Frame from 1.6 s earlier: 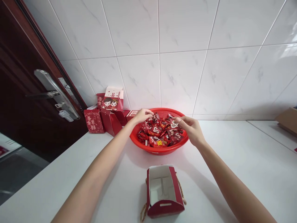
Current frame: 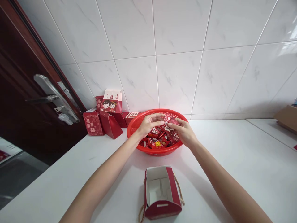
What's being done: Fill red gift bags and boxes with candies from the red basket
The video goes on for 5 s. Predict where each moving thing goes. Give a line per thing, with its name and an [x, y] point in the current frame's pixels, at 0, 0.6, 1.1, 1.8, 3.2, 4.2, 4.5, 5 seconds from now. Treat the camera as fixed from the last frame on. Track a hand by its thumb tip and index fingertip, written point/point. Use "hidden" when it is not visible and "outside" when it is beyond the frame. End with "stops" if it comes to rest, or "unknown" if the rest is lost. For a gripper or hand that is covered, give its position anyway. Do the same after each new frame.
bunch of dark red candy packets: [170, 121] [175, 119] [174, 122] [178, 122] [175, 122] [176, 122] [177, 121] [180, 121]
red candy packet with yellow label: [158, 144] [158, 144] [159, 131] [160, 125] hidden hidden hidden hidden
red candy packet with white ends: hidden hidden hidden hidden [155, 131] [149, 122] [144, 118] [146, 127]
left hand: [165, 123]/[165, 117] [147, 146]/[160, 142] [159, 128]/[156, 132] [155, 116]/[155, 126] [144, 126]/[154, 126] [149, 118]/[146, 121] [142, 114]/[142, 117] [144, 120]/[148, 117]
right hand: [167, 123]/[168, 121] [170, 119]/[171, 118] [169, 120]/[169, 120] [172, 117]/[171, 118] [168, 122]/[166, 123] [169, 121]/[167, 122] [171, 119]/[169, 120] [173, 117]/[171, 120]

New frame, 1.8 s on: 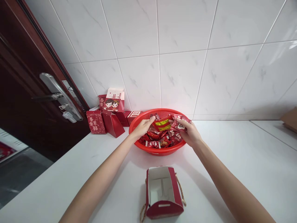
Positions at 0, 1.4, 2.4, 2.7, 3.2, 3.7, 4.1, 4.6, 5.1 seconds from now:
red candy packet with white ends: hidden [157, 130] [151, 121] [146, 117] [148, 126] [142, 119] hidden hidden hidden
bright red candy packet: hidden hidden [157, 132] [157, 132] [157, 132] [155, 132] [147, 119] [145, 121] hidden
shiny red candy packet: hidden hidden hidden hidden hidden hidden hidden [154, 135] [151, 126]
left hand: [157, 116]/[157, 126] [146, 125]/[156, 126] [151, 117]/[148, 120] [144, 113]/[144, 116] [146, 119]/[150, 116] [153, 132]/[158, 130] [143, 119]/[149, 116] [148, 139]/[157, 139] [150, 117]/[154, 118]
right hand: [175, 117]/[173, 118] [170, 121]/[169, 122] [172, 120]/[170, 122] [173, 119]/[171, 120] [175, 117]/[174, 119] [175, 118]/[173, 119] [175, 118]/[173, 119] stops

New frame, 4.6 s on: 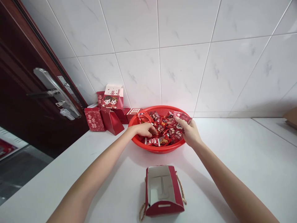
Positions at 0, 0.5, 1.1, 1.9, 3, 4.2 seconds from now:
shiny red candy packet: [154, 133] [150, 124] [145, 116] hidden hidden hidden
left hand: [147, 137]/[157, 137] [150, 115]/[154, 115] [155, 132]/[161, 130] [154, 121]/[151, 103] [155, 129]/[160, 127] [152, 138]/[155, 137]

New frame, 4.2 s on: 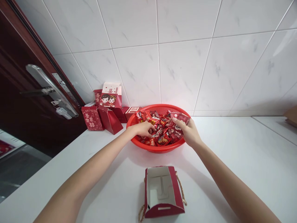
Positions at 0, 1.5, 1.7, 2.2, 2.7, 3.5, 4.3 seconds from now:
bunch of dark red candy packets: [180, 119] [180, 119] [182, 118] [185, 117] stops
left hand: [151, 137]/[154, 136] [150, 127]/[151, 128] [153, 125]/[154, 127] [153, 126]/[155, 127] [157, 131]/[157, 131] [150, 131]/[159, 129] [166, 135]/[166, 132]
right hand: [173, 117]/[171, 120] [173, 117]/[171, 120] [174, 115]/[172, 118] [177, 113]/[175, 117] stops

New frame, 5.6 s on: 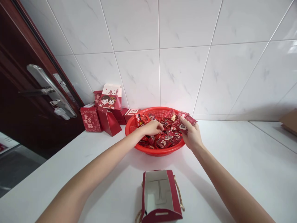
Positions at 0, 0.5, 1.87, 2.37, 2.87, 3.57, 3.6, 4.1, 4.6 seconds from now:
red gift box with rope handles: [161, 196] [161, 196] [168, 209] [169, 202] [168, 199] [163, 187] [163, 187] [160, 184] [160, 184]
bunch of dark red candy packets: [187, 120] [187, 120] [179, 193] [177, 187] [170, 194] [163, 179] stops
small red wrapped candy: hidden [159, 132] [148, 191] hidden hidden hidden hidden hidden hidden
left hand: [160, 132]/[164, 132] [162, 133]/[159, 133] [149, 192]/[146, 203] unknown
right hand: [180, 115]/[178, 116] [179, 116]/[179, 117] [175, 197]/[182, 208] [180, 185]/[183, 196] [170, 195]/[168, 202] [162, 170]/[168, 179] [161, 170]/[168, 179] [163, 178]/[163, 174] [169, 174]/[167, 173]

